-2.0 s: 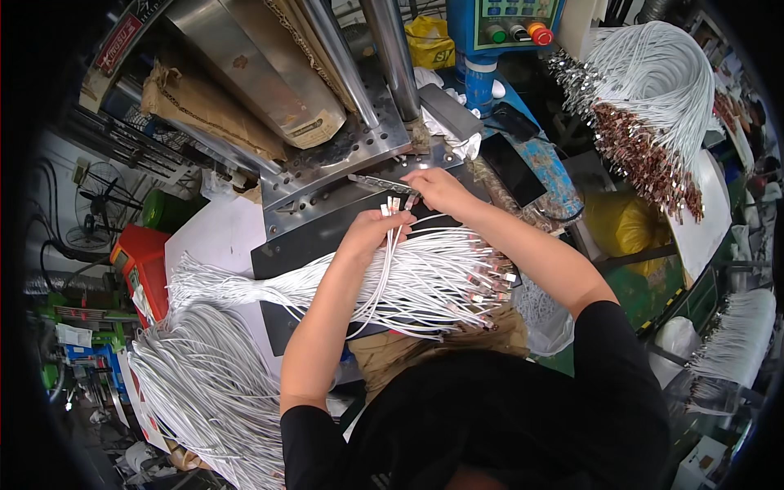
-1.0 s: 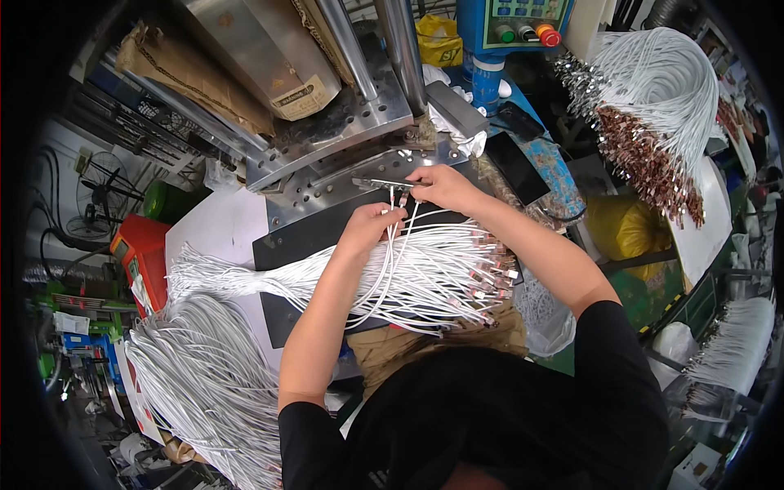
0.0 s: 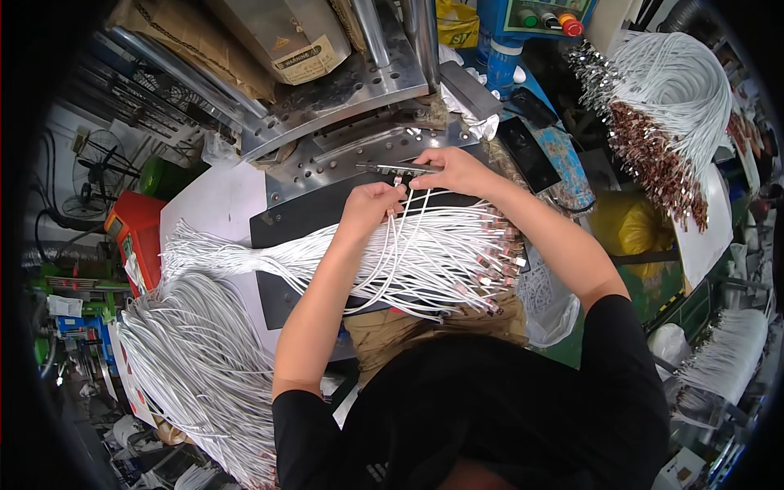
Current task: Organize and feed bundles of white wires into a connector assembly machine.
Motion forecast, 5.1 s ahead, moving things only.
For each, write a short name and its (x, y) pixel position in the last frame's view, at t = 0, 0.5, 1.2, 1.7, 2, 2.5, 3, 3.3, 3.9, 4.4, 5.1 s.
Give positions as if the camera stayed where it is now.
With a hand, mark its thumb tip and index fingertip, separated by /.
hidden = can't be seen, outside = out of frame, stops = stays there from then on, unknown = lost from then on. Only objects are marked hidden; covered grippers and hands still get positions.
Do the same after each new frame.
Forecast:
metal connector jig bar: (399, 168) (400, 161) (400, 177) (399, 184) (399, 192) (399, 192) (399, 192) (398, 191) hidden hidden hidden
metal connector jig bar: hidden hidden hidden hidden hidden hidden (371, 163) (369, 178) stops
bunch of four white cables: (398, 230) (399, 228) (397, 234) (402, 235) (399, 242) (399, 242) (409, 230) (403, 225) (379, 146) (368, 123) (354, 161)
white plastic molding runner: hidden hidden hidden hidden hidden hidden (394, 166) (398, 171) (377, 135) (377, 135) (383, 139)
left hand: (403, 189)/(402, 201) (393, 204)/(384, 215) (390, 195)/(382, 209) (385, 196)/(372, 212) (321, 198)/(311, 210) (323, 197)/(316, 215) (399, 248)/(393, 244) (418, 246)/(412, 237) (404, 162)/(389, 171) (379, 143)/(368, 152) (365, 110)/(354, 118)
right hand: (414, 184)/(415, 173) (414, 179)/(416, 169) (417, 193)/(419, 177) (417, 188)/(420, 175) (389, 116)/(389, 107) (378, 69)/(383, 63) (420, 146)/(417, 126) (438, 186)/(435, 174) (389, 92)/(386, 84) (386, 68)/(386, 58) (395, 121)/(400, 109)

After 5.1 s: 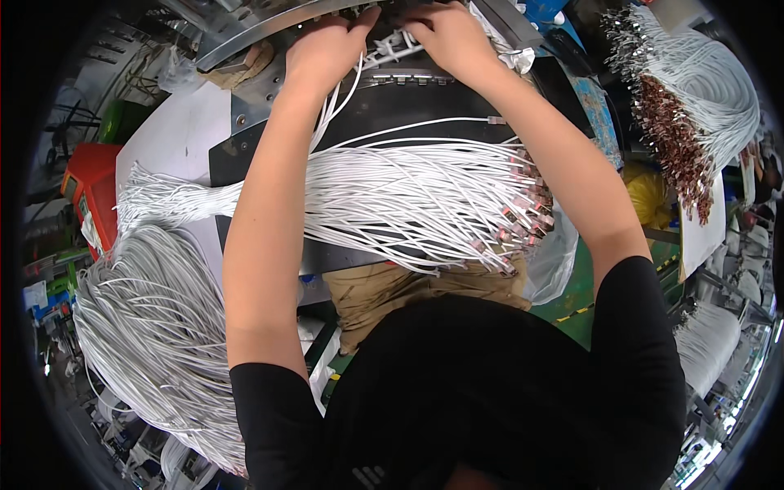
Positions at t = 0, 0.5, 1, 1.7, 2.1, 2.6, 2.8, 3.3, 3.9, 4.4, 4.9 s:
bunch of four white cables: (347, 76) (356, 75) (359, 73) (360, 79) (363, 84) (368, 73) (355, 70) stops
white plastic molding runner: (394, 49) (430, 95) stops
left hand: (374, 14)/(354, 25) (346, 39)/(342, 23) (341, 38)/(331, 16) (343, 36)/(329, 10) (349, 34)/(337, 7) (339, 38)/(334, 9) (323, 69)/(313, 44) (299, 285)/(316, 277) (298, 284)/(309, 282) (292, 283)/(312, 272) (289, 276)/(318, 263)
right hand: (409, 32)/(414, 21) (386, 31)/(385, 7) (351, 43)/(361, 6) (386, 32)/(388, 19) (363, 39)/(372, 31) (372, 33)/(378, 14) (379, 50)/(384, 26) (525, 256)/(523, 255) (495, 271)/(495, 250) (600, 213)/(576, 217) outside/(325, 1)

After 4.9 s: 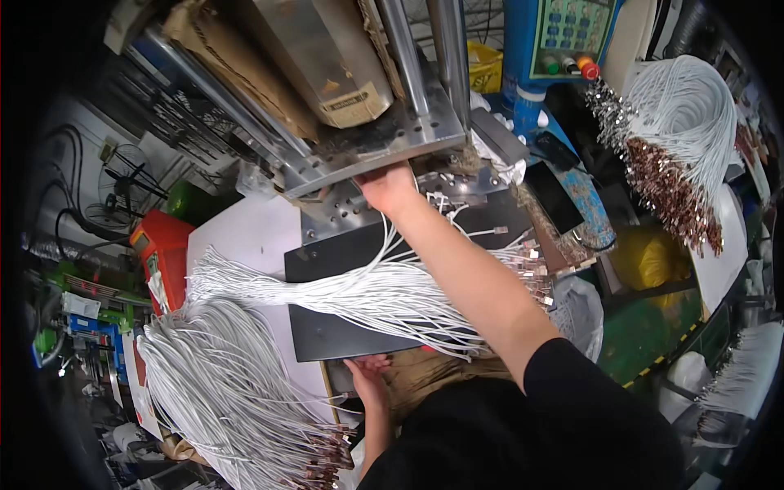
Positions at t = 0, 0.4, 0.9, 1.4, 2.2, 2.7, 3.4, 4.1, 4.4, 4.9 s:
white plastic molding runner: (451, 214) (451, 214) (451, 214) (451, 214) (451, 214) (451, 214) (451, 214) (499, 222) (589, 315) hidden
large tied bundle of white cables: (386, 296) (386, 296) (386, 296) (386, 296) (386, 296) (386, 296) (386, 296) (386, 296) (417, 280) (410, 288)
left hand: (343, 362)/(369, 354) (349, 360)/(376, 353) (351, 360)/(377, 354) (352, 358)/(378, 354) (349, 361)/(368, 358) (352, 364)/(363, 366) (366, 366)/(381, 370) (399, 284)/(390, 260) (382, 252)/(370, 246) (411, 265)/(399, 247)
right hand: (387, 141)/(362, 142) (389, 131)/(368, 129) (406, 123)/(385, 119) (433, 111)/(414, 103) (586, 271)/(579, 280) (532, 352)/(527, 339) (540, 349)/(544, 340) (514, 236)/(511, 230) (588, 319)/(585, 321) (457, 237)/(450, 223)

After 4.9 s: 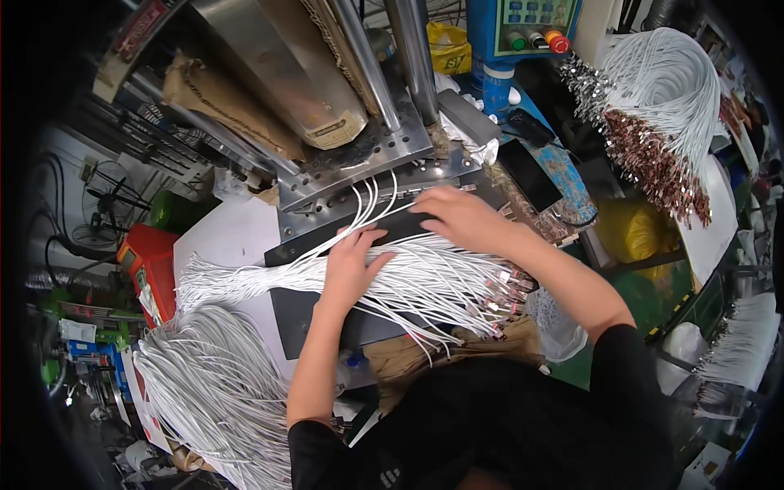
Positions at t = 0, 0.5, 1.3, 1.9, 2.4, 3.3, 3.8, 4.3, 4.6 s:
bunch of four white cables: hidden hidden hidden (408, 216) (439, 281) (409, 242) (415, 244) (421, 246) (410, 244)
large tied bundle of white cables: (390, 277) (377, 268) (387, 275) (387, 275) (409, 288) stops
left hand: (390, 253)/(377, 235) (342, 244)/(337, 238) (368, 244)/(361, 247) (367, 228)/(361, 240) (443, 274)/(454, 286) (418, 212)/(421, 214) unknown
right hand: (434, 221)/(426, 208) (415, 238)/(412, 221) (434, 231)/(425, 217) (462, 205)/(458, 200) (450, 242)/(439, 230) (434, 205)/(424, 184) (437, 198)/(425, 201) (435, 202)/(426, 198) (441, 199)/(433, 194)

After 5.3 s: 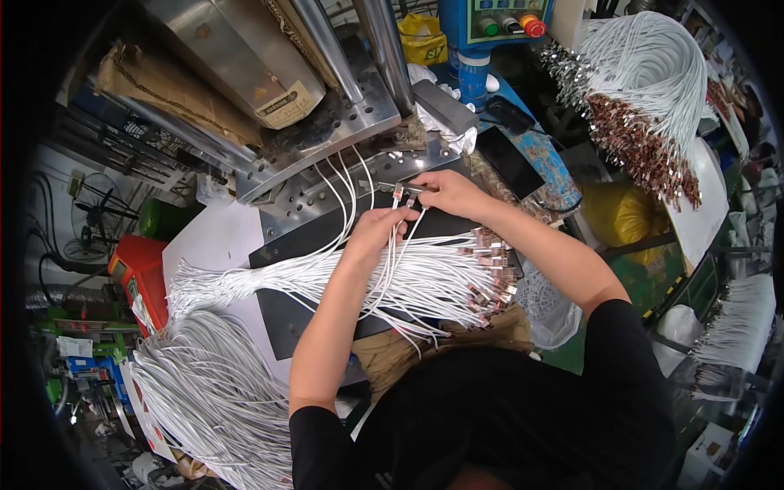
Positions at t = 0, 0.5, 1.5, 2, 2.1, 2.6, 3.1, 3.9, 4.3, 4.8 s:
metal connector jig bar: hidden hidden hidden hidden hidden hidden (356, 173) (387, 176) stops
metal connector jig bar: (405, 189) (410, 182) (411, 191) (407, 207) (407, 207) (407, 207) (407, 207) hidden hidden hidden
bunch of four white cables: (348, 194) (348, 194) (348, 194) (346, 170) (341, 168) (336, 178) hidden hidden hidden hidden
bunch of four white cables: (394, 245) (396, 242) (400, 248) (405, 255) (405, 255) (405, 255) (405, 255) (352, 158) (356, 187) (353, 196)
left hand: (406, 210)/(415, 216) (394, 200)/(404, 205) (390, 207)/(397, 220) (368, 180)/(354, 186) (363, 165)/(349, 172) (358, 198)/(350, 198) (313, 248)/(310, 240) (378, 168)/(366, 179) (342, 157)/(341, 159) (329, 164)/(320, 141)
right hand: (417, 200)/(409, 193) (422, 198)/(424, 190) (424, 209)/(424, 194) (408, 169)/(411, 159) (387, 145)/(388, 136) (347, 107)/(344, 105) (401, 169)/(396, 148) (347, 107)/(352, 100) (346, 118)/(351, 108) (341, 158)/(343, 129)

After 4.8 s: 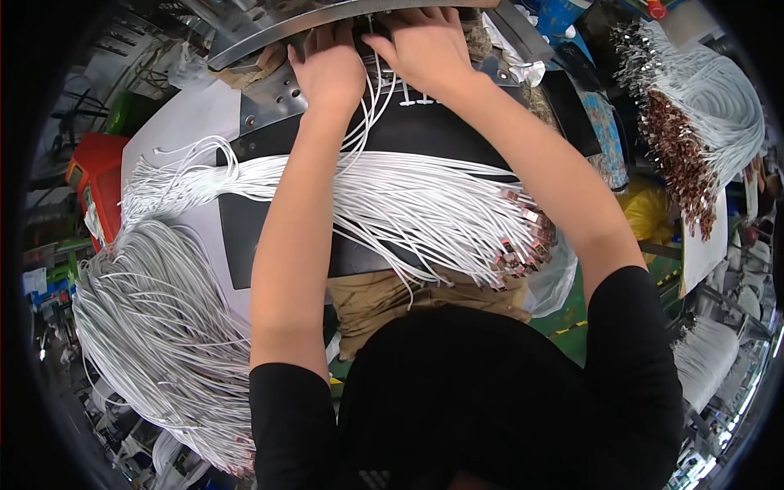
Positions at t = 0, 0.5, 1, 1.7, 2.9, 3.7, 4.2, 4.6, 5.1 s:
bunch of four white cables: (374, 88) (385, 76) stops
bunch of four white cables: hidden hidden hidden hidden hidden (426, 107) (429, 126) (442, 173) (394, 143)
large tied bundle of white cables: (392, 203) (392, 203) (392, 203) (392, 203) (397, 185) (407, 204) stops
left hand: (351, 46)/(348, 17) (345, 189)/(358, 194) (306, 279)/(317, 281) (314, 280)/(320, 281) (325, 119)/(314, 123) (343, 140)/(341, 137) (406, 112)/(389, 127) (452, 164)/(459, 181) (407, 86)/(421, 93)
right hand: (375, 38)/(387, 7) (568, 104)/(558, 89) (505, 279)/(502, 263) (514, 278)/(502, 261) (574, 249)/(571, 253) (475, 139)/(479, 104) (476, 131)/(463, 104) (479, 108)/(467, 94) (451, 113)/(452, 95)

